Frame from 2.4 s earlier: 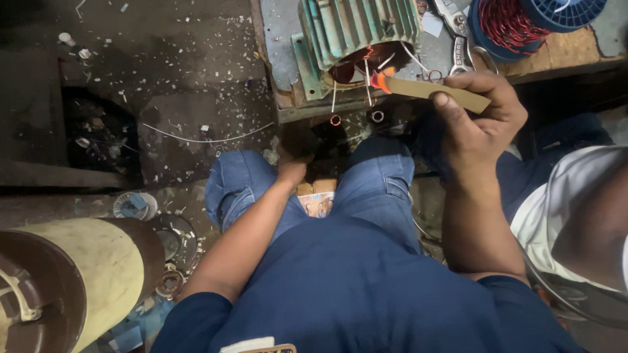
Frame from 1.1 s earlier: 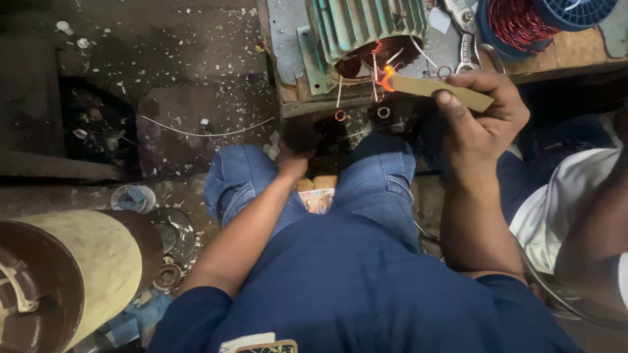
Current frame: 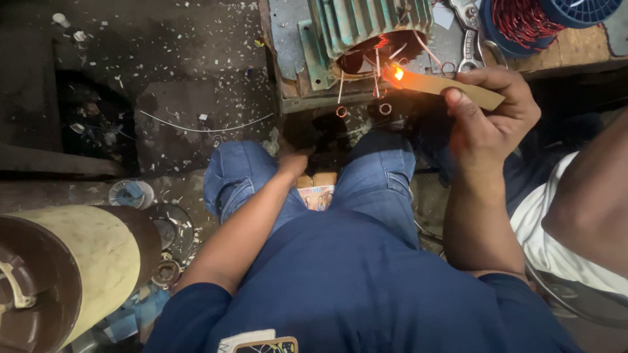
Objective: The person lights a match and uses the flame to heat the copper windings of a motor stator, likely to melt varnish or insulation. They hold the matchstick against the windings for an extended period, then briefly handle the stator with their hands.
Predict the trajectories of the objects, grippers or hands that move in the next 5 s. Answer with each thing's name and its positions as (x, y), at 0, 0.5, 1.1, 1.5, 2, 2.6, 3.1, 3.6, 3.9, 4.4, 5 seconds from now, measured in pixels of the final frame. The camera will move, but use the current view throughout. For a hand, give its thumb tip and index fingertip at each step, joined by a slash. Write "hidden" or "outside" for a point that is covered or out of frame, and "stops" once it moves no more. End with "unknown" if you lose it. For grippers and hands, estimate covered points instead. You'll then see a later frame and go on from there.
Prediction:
burning brown cardboard strip: (451, 87) (454, 85) (441, 101) (430, 103) stops
right hand: (451, 89)/(467, 82) (453, 87)/(470, 80) (440, 104)/(454, 95) (425, 107)/(439, 99) (426, 104)/(441, 97) (426, 104)/(440, 95) (424, 104)/(438, 97) (425, 103)/(439, 98) (424, 103)/(440, 93) (426, 104)/(440, 96) (427, 104)/(441, 98)

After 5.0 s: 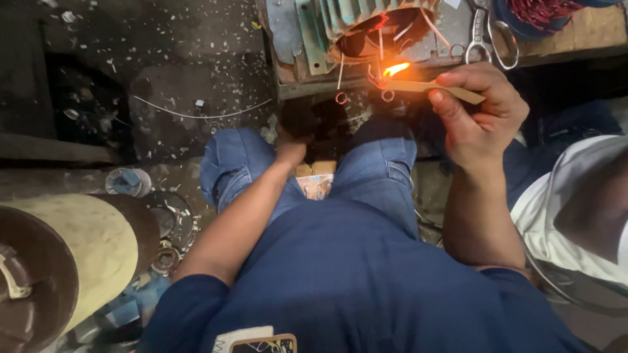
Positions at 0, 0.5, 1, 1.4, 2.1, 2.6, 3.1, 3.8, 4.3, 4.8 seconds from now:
burning brown cardboard strip: (435, 88) (431, 89) (432, 85) (433, 85) (427, 86) (429, 88) (437, 95) (490, 75) (490, 72) (477, 75)
right hand: (432, 91)/(447, 84) (428, 90)/(442, 84) (428, 88)/(443, 80) (427, 88)/(445, 75) (423, 89)/(439, 77) (424, 91)/(439, 80) (438, 99)/(451, 90) (491, 75)/(506, 65) (497, 74)/(507, 70) (488, 77)/(492, 75)

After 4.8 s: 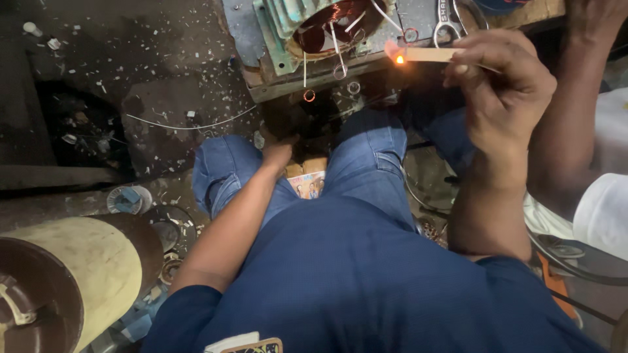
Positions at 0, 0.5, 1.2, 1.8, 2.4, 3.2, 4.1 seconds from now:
right hand: (457, 56)/(461, 54) (447, 69)/(464, 56) (451, 61)/(473, 52) stops

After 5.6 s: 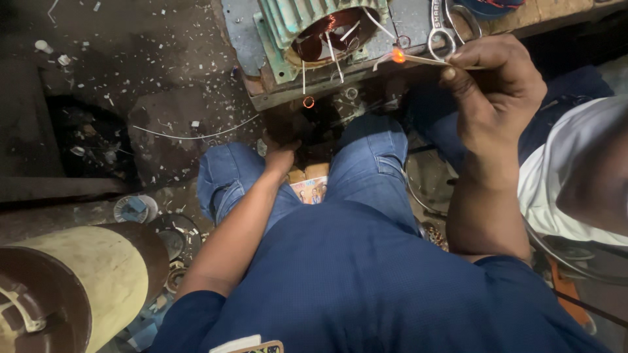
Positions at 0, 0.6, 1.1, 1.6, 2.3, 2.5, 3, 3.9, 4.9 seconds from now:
right hand: (440, 65)/(459, 58) (448, 64)/(468, 57) (447, 62)/(467, 53) (446, 61)/(467, 53) (445, 53)/(464, 45) (444, 53)/(463, 45) (441, 55)/(460, 50) stops

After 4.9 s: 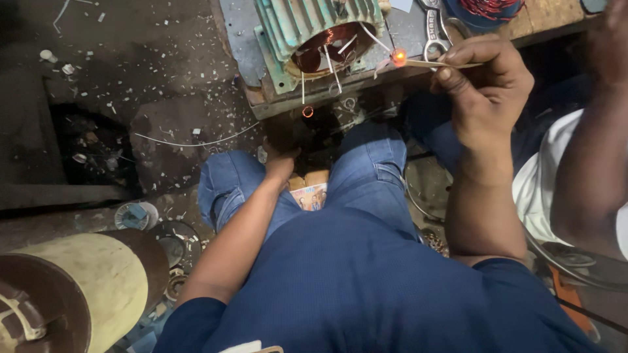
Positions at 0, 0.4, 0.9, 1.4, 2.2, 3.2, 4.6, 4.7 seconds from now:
burning brown cardboard strip: (442, 65) (442, 64) (443, 64) (443, 64) (357, 124) (332, 121) (344, 129) (346, 130)
right hand: (438, 65)/(456, 61) (439, 63)/(456, 57) (441, 66)/(459, 56) (441, 67)/(459, 57) (360, 127)/(367, 118) (340, 130)/(346, 130) (360, 133)/(356, 128) (356, 131)/(356, 127)

